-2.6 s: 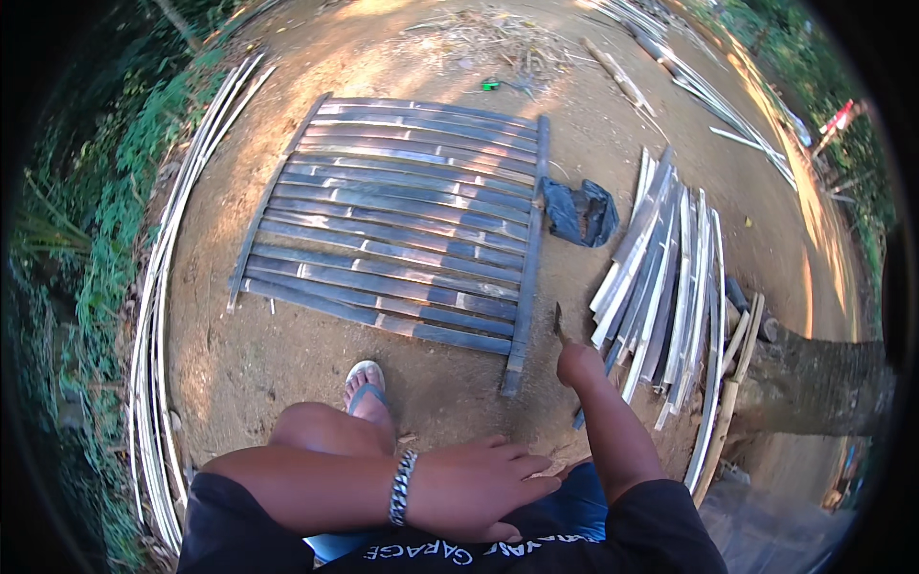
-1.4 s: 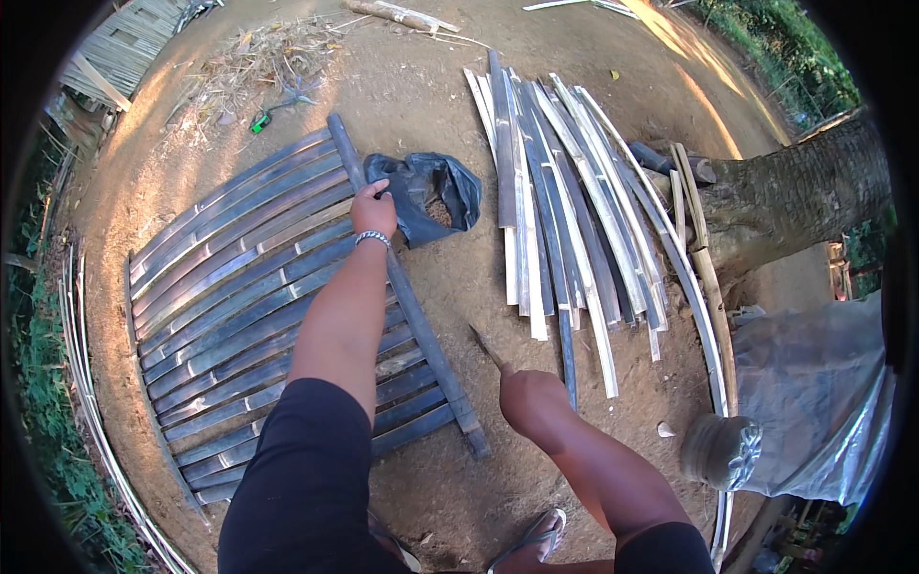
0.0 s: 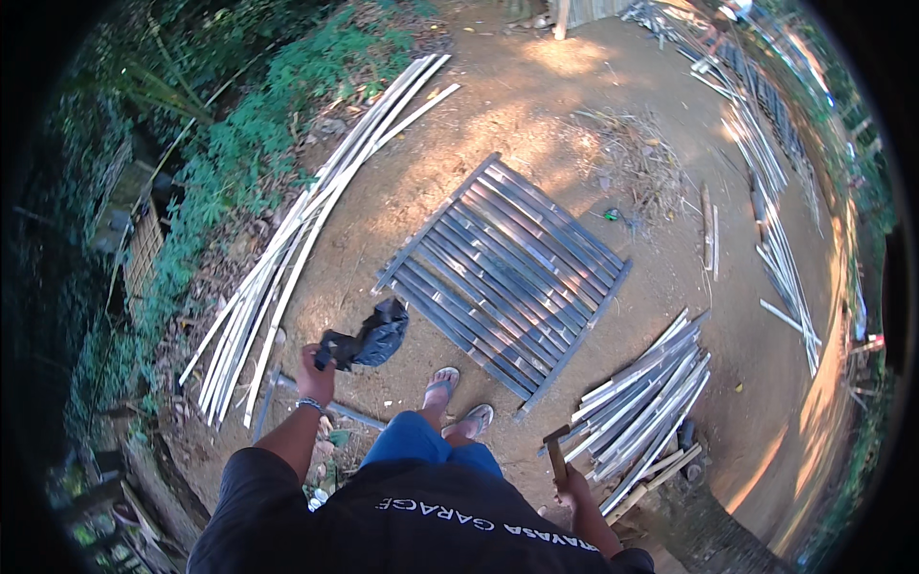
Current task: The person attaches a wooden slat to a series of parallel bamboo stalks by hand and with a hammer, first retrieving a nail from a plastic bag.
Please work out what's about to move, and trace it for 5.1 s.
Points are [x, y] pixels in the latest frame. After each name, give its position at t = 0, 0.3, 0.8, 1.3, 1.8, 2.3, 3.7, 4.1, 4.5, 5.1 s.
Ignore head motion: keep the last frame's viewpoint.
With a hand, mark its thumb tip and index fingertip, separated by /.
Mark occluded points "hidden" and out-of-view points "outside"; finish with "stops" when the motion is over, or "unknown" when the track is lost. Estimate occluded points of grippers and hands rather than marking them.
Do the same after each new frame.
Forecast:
black plastic bag of nails: [370, 337] [292, 383] [254, 403] [212, 285] [224, 217] [268, 170] [468, 22] [488, 34] [516, 34] [619, 80]
hammer with wooden handle: [557, 456] [569, 426] [555, 430] [415, 350] [435, 395] [428, 346] [352, 211] [414, 168] [451, 125] [413, 86]
left hand: [328, 362]/[314, 348] [259, 400]/[246, 393] [233, 429]/[227, 429] [190, 319]/[186, 315] [194, 245]/[192, 240] [222, 184]/[221, 178] [450, 2]/[451, 2] outside [519, 6]/[522, 8] [616, 44]/[618, 47]
right hand: [555, 480]/[561, 462] [572, 453]/[576, 435] [561, 454]/[561, 448] [418, 386]/[431, 361] [426, 420]/[434, 414] [417, 368]/[422, 367] [329, 203]/[331, 216] [392, 161]/[393, 169] [430, 111]/[435, 124] [410, 67]/[404, 78]

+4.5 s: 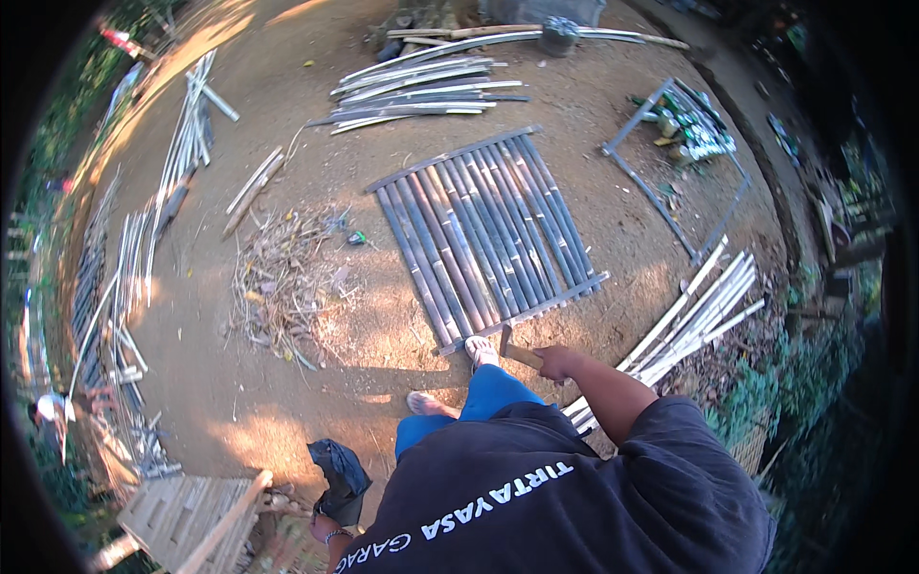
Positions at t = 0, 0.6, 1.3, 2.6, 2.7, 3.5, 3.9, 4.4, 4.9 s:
black plastic bag of nails: [340, 481] [257, 360] [299, 360] [291, 377] [291, 377] [283, 396] [294, 397] [304, 382] [304, 393]
hammer with wooden handle: [521, 353] [523, 436] [519, 496] [505, 475] [507, 474] [500, 472] stops
left hand: [319, 514]/[315, 511] [231, 404]/[229, 402] [244, 376]/[241, 368] [255, 403]/[245, 399] [254, 402]/[244, 398] [253, 417]/[247, 412] [256, 413]/[253, 410] [265, 403]/[261, 396] [269, 409]/[266, 404]
right hand: [541, 374]/[535, 363] [516, 464]/[524, 454] [498, 507]/[509, 499] [498, 496]/[504, 492] [499, 496]/[505, 491] [497, 493]/[503, 487] stops

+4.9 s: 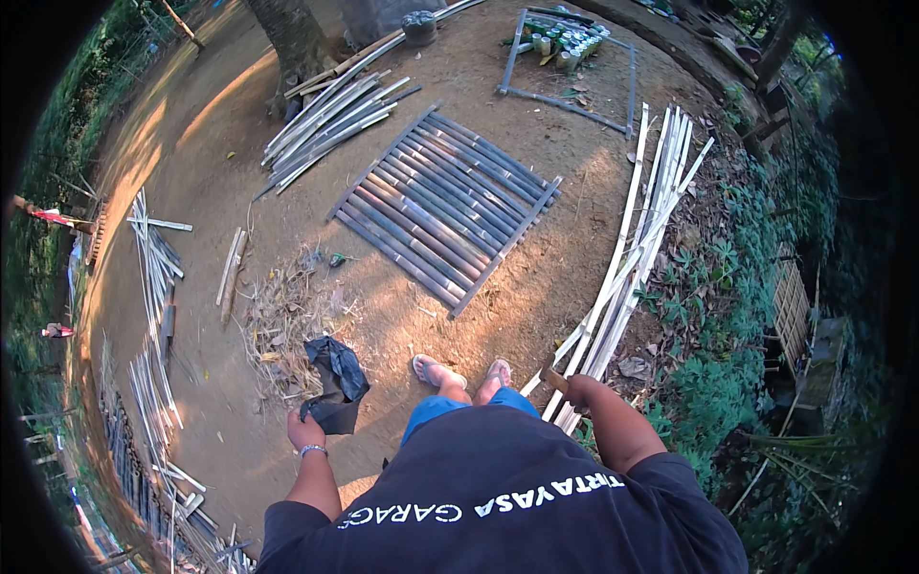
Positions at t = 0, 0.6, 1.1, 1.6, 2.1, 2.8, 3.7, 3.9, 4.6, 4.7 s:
hammer with wooden handle: [556, 380] [554, 379] [556, 375] [554, 373] [555, 373] [550, 369] [552, 366] [549, 367] [541, 355] [544, 342]
left hand: [309, 413]/[304, 410] [308, 420]/[304, 417] [314, 422]/[312, 421] [317, 421]/[314, 419] [319, 424]/[317, 422] [327, 433]/[323, 430] [327, 423]/[321, 419] stops
right hand: [565, 400]/[567, 394] [566, 398]/[567, 393] [567, 397]/[570, 392] [567, 403]/[568, 389] [569, 394]/[571, 387] [563, 390]/[567, 382] [566, 388]/[568, 375] [561, 388]/[565, 376] [555, 375]/[557, 360] [558, 363]/[558, 343]

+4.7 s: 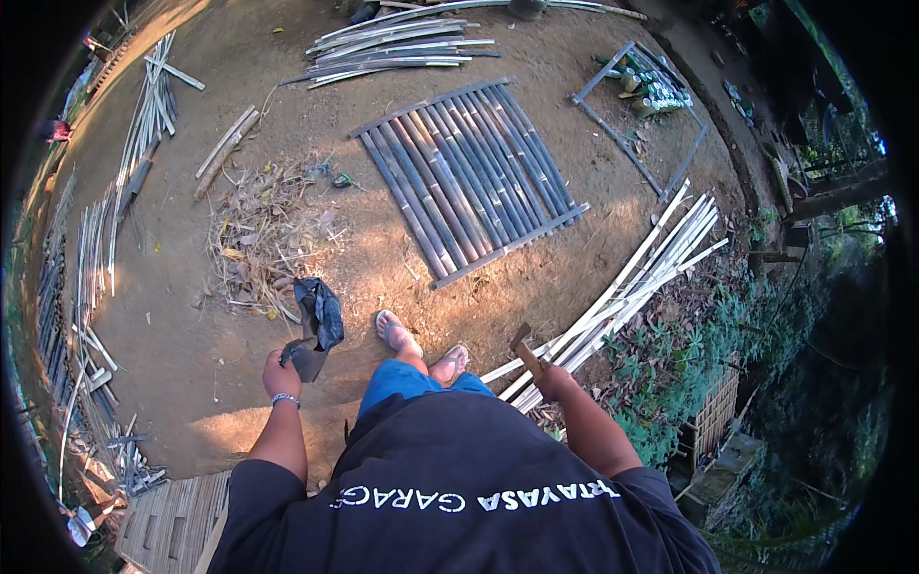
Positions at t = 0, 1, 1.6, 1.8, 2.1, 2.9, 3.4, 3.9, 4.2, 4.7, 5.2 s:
black plastic bag of nails: [316, 326] [322, 305] [403, 370] [415, 361] [430, 359] [466, 373] [428, 349] [422, 356] [421, 354] [420, 353] [428, 346]
hammer with wooden handle: [528, 357] [593, 282] [616, 243] [588, 233] [582, 230] [589, 194] [510, 279] stops
dark wooden cross slat: [515, 245] [515, 245] [515, 245] [515, 245] [515, 245] [515, 245] [515, 245] [515, 245] [481, 263] [485, 260] [501, 250]
left hand: [286, 359]/[283, 354] [312, 355]/[305, 353] [409, 416]/[400, 413] [425, 405]/[421, 404] [442, 402]/[438, 402] [482, 405]/[478, 408] [441, 386]/[436, 386] [446, 367]/[437, 370] [444, 366]/[434, 368] [455, 378]/[441, 384] [442, 363]/[431, 369]
right hand: [535, 382]/[540, 362] [606, 310]/[609, 289] [629, 264]/[630, 255] [614, 253]/[606, 233] [611, 247]/[598, 228] [612, 205]/[600, 191] [538, 273]/[527, 266] [525, 277]/[516, 270] [478, 277]/[460, 267] [477, 271]/[460, 263] [518, 238]/[504, 228]

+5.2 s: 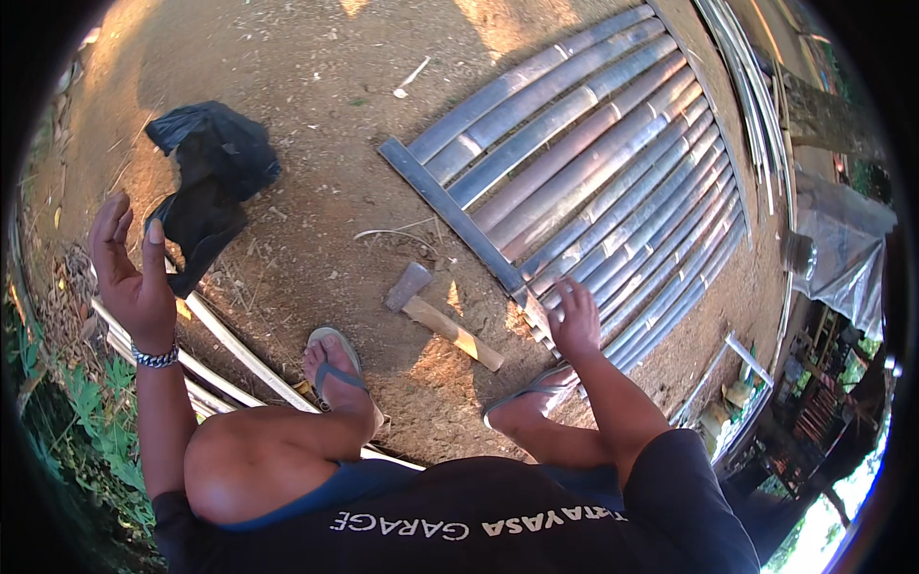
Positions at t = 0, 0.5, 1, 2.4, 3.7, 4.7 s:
black plastic bag of nails: [211, 175] [211, 175] [211, 175] [204, 180] [230, 172] [230, 164]
left hand: [150, 225]/[123, 199] [213, 227]/[207, 203] [173, 196]/[168, 180] [205, 180]/[210, 158] [242, 183]/[240, 173] [232, 176]/[228, 181]

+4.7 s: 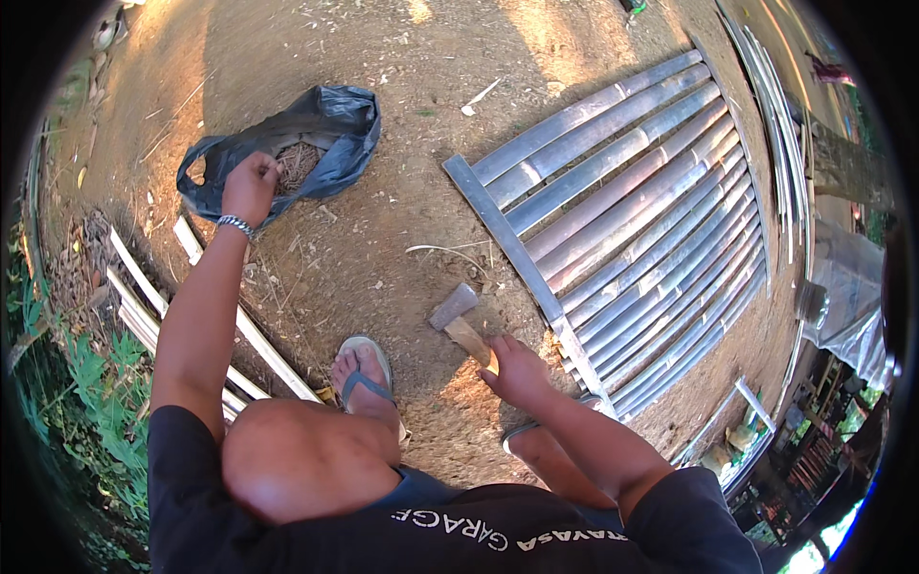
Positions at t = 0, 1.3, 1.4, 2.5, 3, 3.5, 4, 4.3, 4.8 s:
dark wooden cross slat: [543, 298] [545, 286] [543, 286] [532, 280] stops
small nail: hidden [365, 211] [366, 218] [404, 225] [434, 193] [433, 186] [439, 173] stops
left hand: [277, 168]/[272, 172] [368, 208]/[372, 198] [374, 216]/[378, 206] [403, 229]/[407, 219] [436, 193]/[434, 163] [438, 185]/[435, 165] [444, 172]/[441, 173] stops
right hand: [484, 372]/[489, 344] [484, 242]/[498, 205] [485, 236]/[499, 197] [479, 223]/[489, 186] stops

